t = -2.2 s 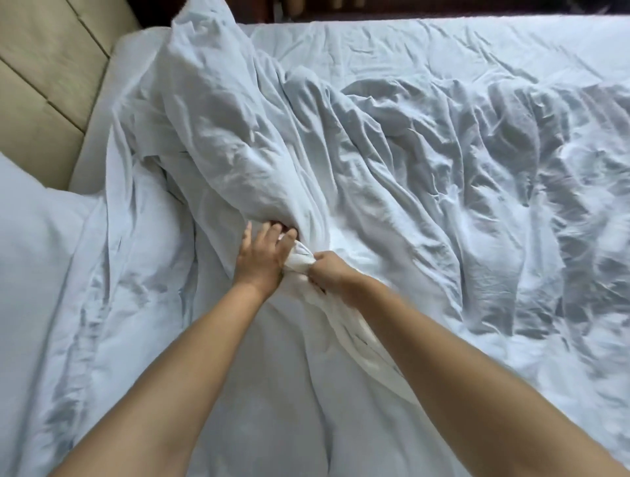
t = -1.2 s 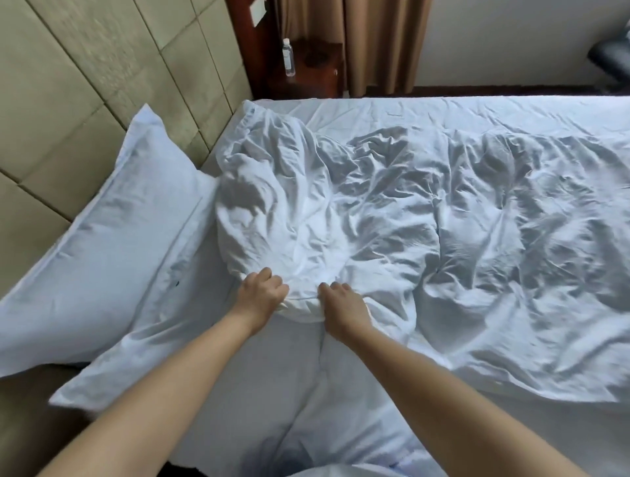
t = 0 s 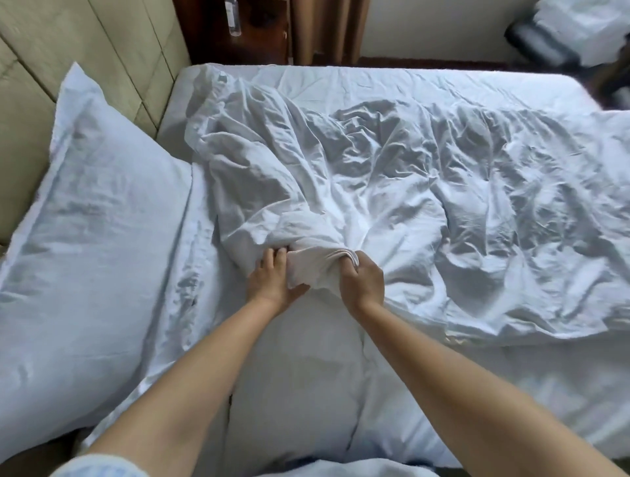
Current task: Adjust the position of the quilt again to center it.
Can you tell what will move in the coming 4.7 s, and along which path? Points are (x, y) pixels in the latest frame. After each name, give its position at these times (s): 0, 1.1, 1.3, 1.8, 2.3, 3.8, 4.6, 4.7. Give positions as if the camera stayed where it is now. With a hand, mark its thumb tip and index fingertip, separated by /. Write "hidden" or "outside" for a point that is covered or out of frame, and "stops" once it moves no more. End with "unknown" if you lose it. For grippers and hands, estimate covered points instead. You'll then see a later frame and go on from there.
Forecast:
white quilt: (404, 246) (444, 244) (446, 245) (416, 263) (411, 252) (365, 256) (361, 272) (371, 271)
left hand: (308, 285)/(283, 249) (288, 226)/(279, 205) (274, 185)/(281, 185) (308, 259)/(292, 269) (235, 231)/(249, 231) (241, 339)/(232, 310) (247, 380)/(222, 376) (227, 403)/(208, 406)
right hand: (347, 256)/(344, 268) (351, 222)/(342, 215) (374, 203)/(376, 181) (320, 245)/(324, 229) (338, 258)/(338, 252) (255, 293)/(262, 270) (230, 291)/(248, 302) (247, 284)/(256, 295)

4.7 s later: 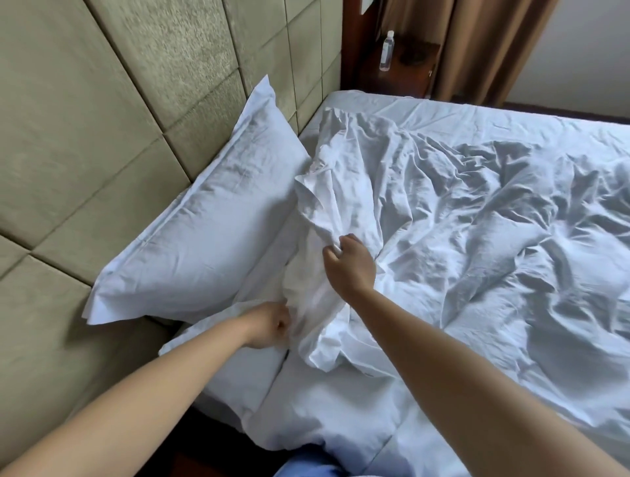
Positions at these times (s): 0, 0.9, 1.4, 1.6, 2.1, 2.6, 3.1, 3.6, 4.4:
white quilt: (453, 275) (421, 267) (407, 249) (398, 248) (355, 221) (351, 207) (337, 191) (334, 198) (320, 209)
left hand: (289, 342)/(277, 333) (273, 271)/(274, 259) (282, 244)/(280, 240) (248, 220)/(250, 219) (184, 198)/(177, 204) (239, 186)/(233, 194) (200, 157)/(205, 160) (208, 187)/(203, 177) (168, 217)/(164, 221)
right hand: (337, 250)/(341, 261) (318, 272)/(341, 246) (315, 267)/(339, 248) (303, 250)/(326, 236) (237, 258)/(247, 240) (257, 191)/(285, 182) (196, 183)/(201, 170) (207, 243)/(204, 236) (216, 278)/(222, 265)

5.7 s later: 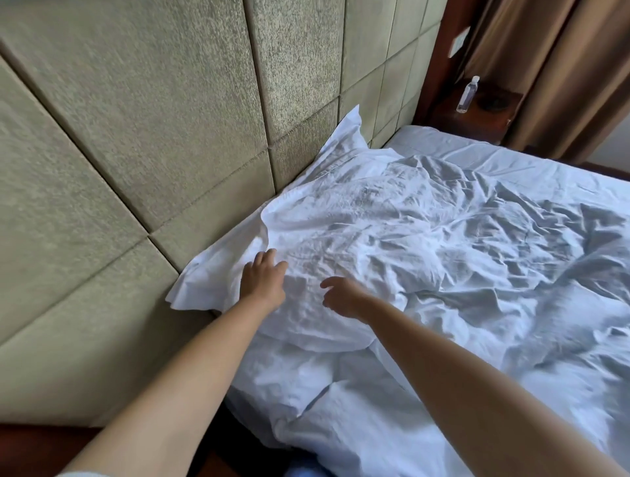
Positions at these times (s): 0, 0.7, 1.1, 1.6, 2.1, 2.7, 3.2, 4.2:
white quilt: (443, 290) (466, 310) (448, 303) (440, 323) (506, 330) (479, 299) (459, 262) (482, 278)
left hand: (271, 280)/(283, 260) (340, 339)/(352, 328) (355, 354)/(382, 322) (362, 331)/(364, 333) (349, 315)/(368, 304) (331, 248)/(335, 242) (350, 232)/(350, 236) (383, 224)/(372, 208)
right hand: (327, 302)/(321, 291) (380, 357)/(378, 335) (388, 390)/(408, 344) (411, 373)/(410, 367) (411, 321)/(412, 325) (370, 279)/(374, 258) (371, 270)/(376, 255) (413, 246)/(411, 241)

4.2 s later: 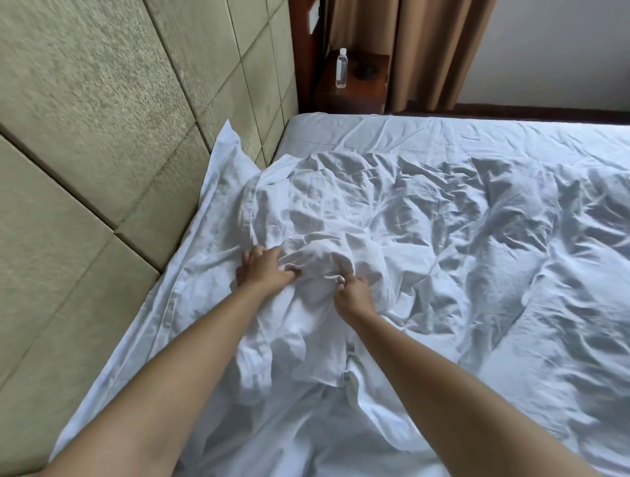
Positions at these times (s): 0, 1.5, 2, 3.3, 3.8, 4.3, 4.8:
white quilt: (423, 295) (411, 273) (424, 302) (384, 306) (361, 300) (352, 314) (404, 345)
left hand: (303, 273)/(284, 253) (282, 243)/(284, 252) (271, 290)/(249, 293) (155, 308)/(150, 316) (141, 341)/(144, 328) (153, 379)/(141, 397) outside/(213, 455)
right hand: (344, 281)/(340, 271) (320, 264)/(312, 254) (288, 342)/(293, 345) (264, 332)/(241, 293) (227, 407)/(214, 343) (205, 431)/(198, 423) (272, 455)/(260, 425)

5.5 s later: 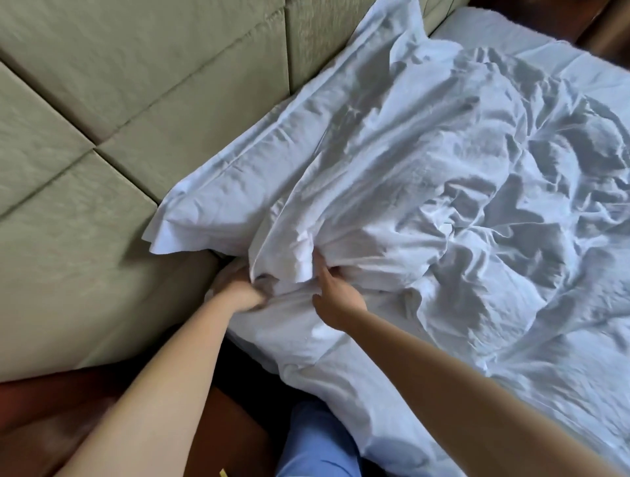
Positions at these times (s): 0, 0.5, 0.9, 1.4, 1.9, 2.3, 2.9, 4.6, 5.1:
white quilt: (453, 246) (474, 256) outside outside outside outside (628, 442) hidden hidden
left hand: (272, 289)/(262, 273) (284, 334)/(276, 336) (472, 365)/(454, 334) (377, 353)/(426, 318) (446, 309)/(357, 298) (379, 377)/(327, 320) (290, 411)/(247, 364) unknown
right hand: (324, 291)/(316, 245) (332, 326)/(323, 274) (390, 457)/(417, 351) (608, 468)/(575, 402) (482, 435)/(477, 371) outside/(477, 417) outside/(413, 427) unknown

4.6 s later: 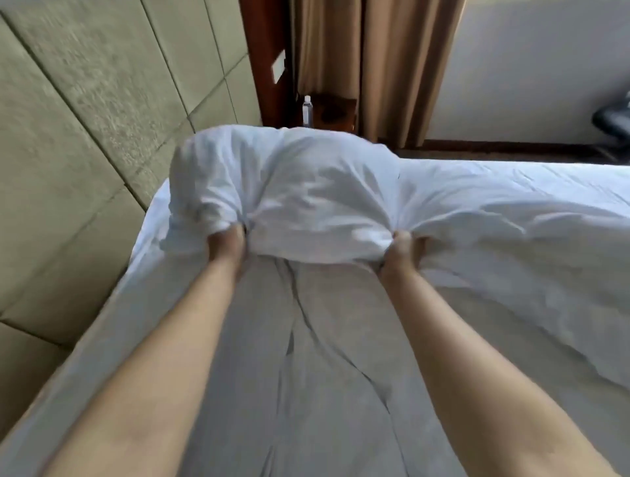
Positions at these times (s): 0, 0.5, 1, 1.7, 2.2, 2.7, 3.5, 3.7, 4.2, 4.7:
white quilt: hidden hidden (393, 321) (382, 312) (388, 297) (394, 284) (381, 295) (382, 302) (379, 283) (377, 265)

